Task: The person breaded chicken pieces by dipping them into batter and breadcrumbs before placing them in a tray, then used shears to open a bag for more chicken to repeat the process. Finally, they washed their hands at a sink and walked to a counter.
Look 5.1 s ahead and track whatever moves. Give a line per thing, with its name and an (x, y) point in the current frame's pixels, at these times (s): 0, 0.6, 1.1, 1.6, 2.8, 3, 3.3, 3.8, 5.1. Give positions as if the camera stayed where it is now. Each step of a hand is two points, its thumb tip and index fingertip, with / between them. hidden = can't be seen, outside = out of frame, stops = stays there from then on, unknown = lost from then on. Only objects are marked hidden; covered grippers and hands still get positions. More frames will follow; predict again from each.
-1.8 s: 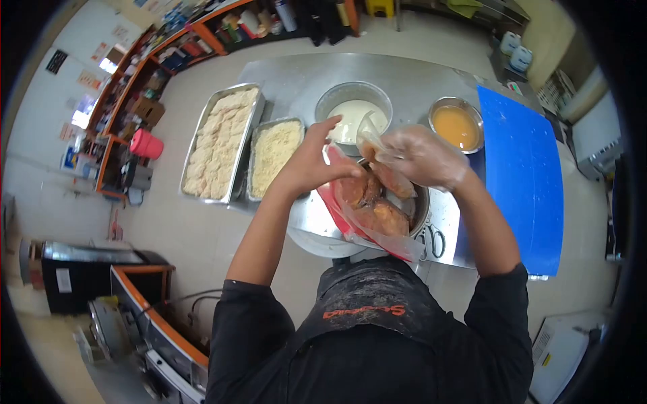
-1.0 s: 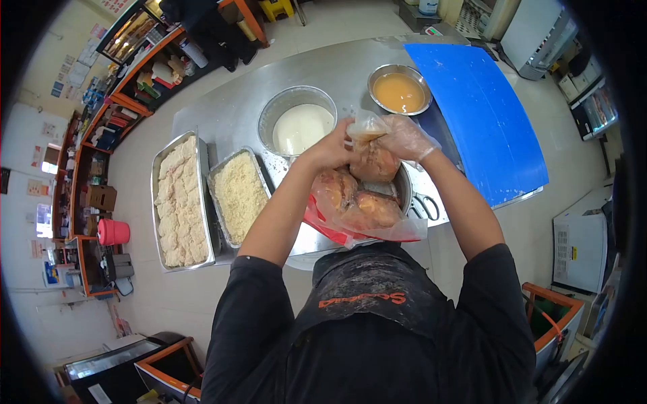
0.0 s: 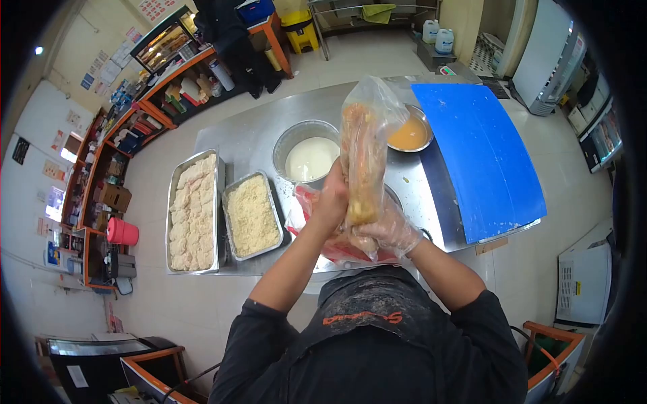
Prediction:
clear plastic bag of chicken: (365, 162) (343, 184) (341, 184) (341, 189) (361, 198) (362, 198) (361, 189) (352, 177) (355, 183)
left hand: (348, 182)/(359, 153) (366, 211)/(355, 176) (367, 229)/(355, 187) (369, 223)/(354, 187) (372, 210)/(356, 178) (373, 204)/(362, 183) (359, 180)/(353, 165) (360, 193)/(351, 166) (348, 183)/(346, 166)
right hand: (352, 236)/(355, 178) (345, 240)/(354, 188) (353, 227)/(356, 195) (355, 238)/(350, 198) (362, 236)/(350, 193) (361, 222)/(354, 188) (362, 208)/(354, 172) (362, 177)/(357, 171) (362, 196)/(363, 172)

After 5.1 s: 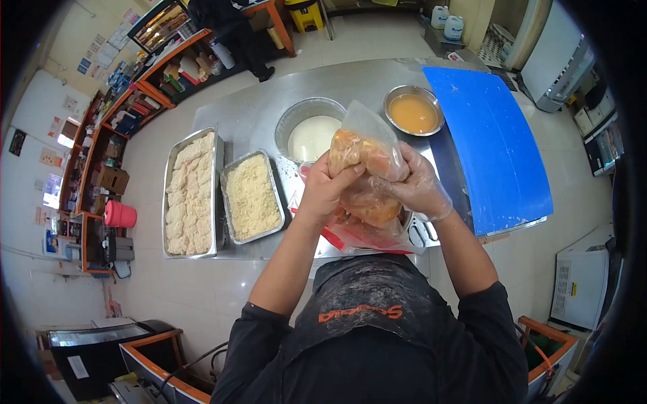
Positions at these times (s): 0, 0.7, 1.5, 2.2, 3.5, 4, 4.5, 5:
clear plastic bag of chicken: (368, 167) (374, 163) (383, 177) (386, 179) (409, 191) (405, 193) (402, 189) (394, 194)
metal kitchen shears: (422, 228) (422, 228) (422, 228) (422, 228) (449, 231) (430, 197) (442, 213) (399, 194)
left hand: (362, 166)/(359, 147) (366, 153)/(357, 131) (383, 190)/(366, 143) (384, 158)/(363, 161) (407, 170)/(404, 167) (409, 170)/(408, 168) (410, 164)/(406, 161) (441, 160)/(426, 158)
right hand: (376, 181)/(377, 154) (382, 173)/(378, 147) (381, 183)/(378, 167) (382, 172)/(379, 161) (431, 240)/(448, 214) (415, 217)/(437, 196) (424, 238)/(455, 211) (390, 202)/(409, 187)

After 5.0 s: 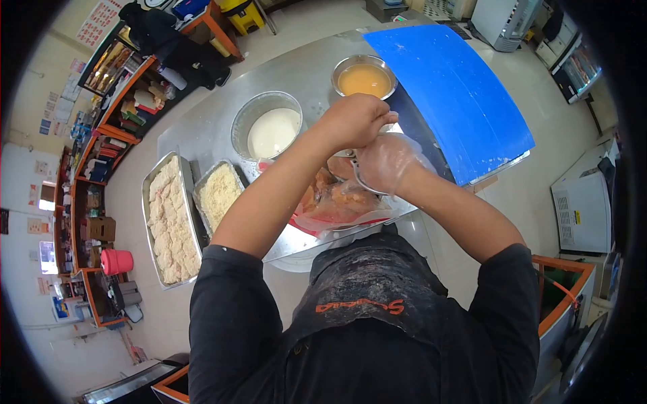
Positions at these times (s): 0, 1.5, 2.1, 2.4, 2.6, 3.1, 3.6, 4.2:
clear plastic bag of chicken: (344, 165) (365, 154) stops
red-labelled bag of chicken: (354, 202) (348, 190) (351, 185) (345, 174) (348, 178) (348, 162) (336, 179) (336, 179)
red-labelled bag of chicken: (313, 197) (313, 197) (313, 197) (313, 197) (313, 197) (313, 197) (298, 209) (317, 213)
metal kitchen shears: (356, 164) (413, 207) (386, 187) (410, 203) (385, 196) (353, 197) (357, 261) (349, 243)
left hand: (393, 117)/(378, 120) (330, 172)/(330, 169) (339, 158)/(343, 153) (337, 144)/(334, 141) (350, 148)/(346, 145) (354, 118)/(346, 113) (305, 227)/(301, 212) (331, 195)/(335, 188)
right hand: (354, 174)/(370, 155) (400, 237)/(427, 196) (386, 219)/(410, 184) (406, 233)/(433, 189) (378, 229)/(403, 186) (360, 222)/(372, 190) (370, 278)/(391, 248) (349, 263)/(381, 221)

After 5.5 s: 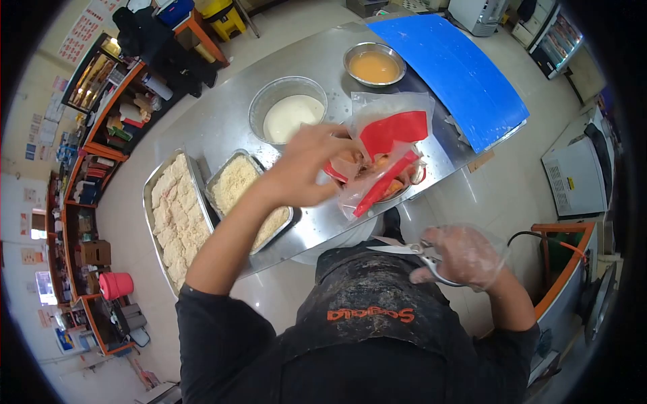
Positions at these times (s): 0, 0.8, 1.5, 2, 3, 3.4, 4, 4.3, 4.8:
clear plastic bag of chicken: (369, 104) (369, 104) (369, 104) (369, 104) (369, 104) (369, 104) (394, 104) (404, 105) (416, 105)
red-labelled bag of chicken: (394, 136) (394, 136) (394, 136) (394, 136) (394, 136) (394, 136) (401, 152) (414, 139) (402, 165)
red-labelled bag of chicken: (362, 177) (341, 148) (343, 146) (342, 144) (342, 141) stops
metal kitchen shears: (422, 250) (382, 182) (391, 175) (377, 168) (366, 169) (459, 176) (406, 121) (416, 125) (429, 123)
left hand: (356, 181)/(368, 155) (331, 111)/(322, 107) (347, 101)/(343, 98) (357, 107)/(349, 102) (359, 106)/(349, 99) (335, 127)/(306, 103) (381, 205)/(367, 194) (410, 164)/(398, 144) (415, 191)/(400, 186)
right hand: (415, 278)/(430, 244) (361, 220)/(385, 169) (364, 208)/(406, 175) (347, 207)/(394, 168) (363, 203)/(382, 164) (451, 188)/(462, 176) (419, 138)/(423, 127) (422, 134)/(427, 123) (393, 96)/(389, 101)

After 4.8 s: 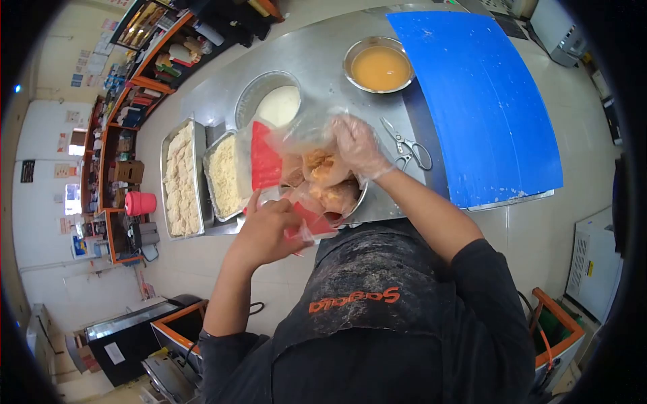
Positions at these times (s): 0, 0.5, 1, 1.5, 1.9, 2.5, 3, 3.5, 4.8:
clear plastic bag of chicken: (321, 157) (243, 159) (238, 179) (275, 167) (294, 167) (302, 163) (295, 173) (322, 165) (297, 189)
red-labelled bag of chicken: (323, 202) (308, 228) stops
left hand: (305, 238)/(292, 229) (312, 198)/(282, 157) (278, 193)/(266, 163) (314, 207)/(291, 154) (328, 205)/(300, 157) (331, 197)/(293, 160) (264, 216)/(256, 184) (238, 241)/(236, 225) (290, 197)/(296, 184)
right hand: (331, 127)/(332, 129) (242, 110)/(239, 120) (272, 205)/(243, 143) (304, 206)/(284, 150) (310, 176)/(301, 146) (302, 168)/(274, 152) (308, 207)/(313, 201) (318, 186)/(315, 171) (264, 162)/(280, 153)

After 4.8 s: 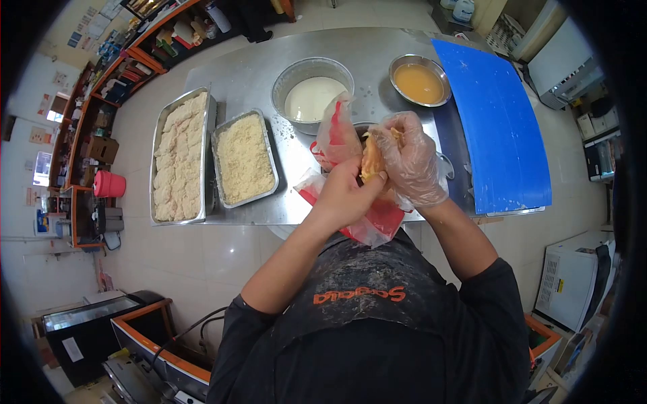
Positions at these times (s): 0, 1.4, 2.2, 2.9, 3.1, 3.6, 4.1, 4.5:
clear plastic bag of chicken: (378, 172) (366, 163) (361, 152) (361, 152) (361, 152) (361, 152) (361, 152) hidden
raw chicken piece: (376, 157) (392, 157) (292, 95) (307, 91) (307, 100) (298, 80) (297, 87) (302, 88)
left hand: (383, 176)/(384, 165) (361, 188)/(348, 159) (275, 309)/(275, 316) (280, 314)/(286, 320) (286, 318)/(292, 325) (285, 319)/(290, 325) (254, 305)/(257, 313) (232, 224)/(238, 232)
right hand: (376, 132)/(387, 128) (395, 145)/(404, 131) (295, 85)/(300, 74) (306, 87)/(305, 83) (306, 100)/(307, 95) (293, 72)/(297, 62) (293, 78)/(302, 66) (297, 79)/(309, 68)

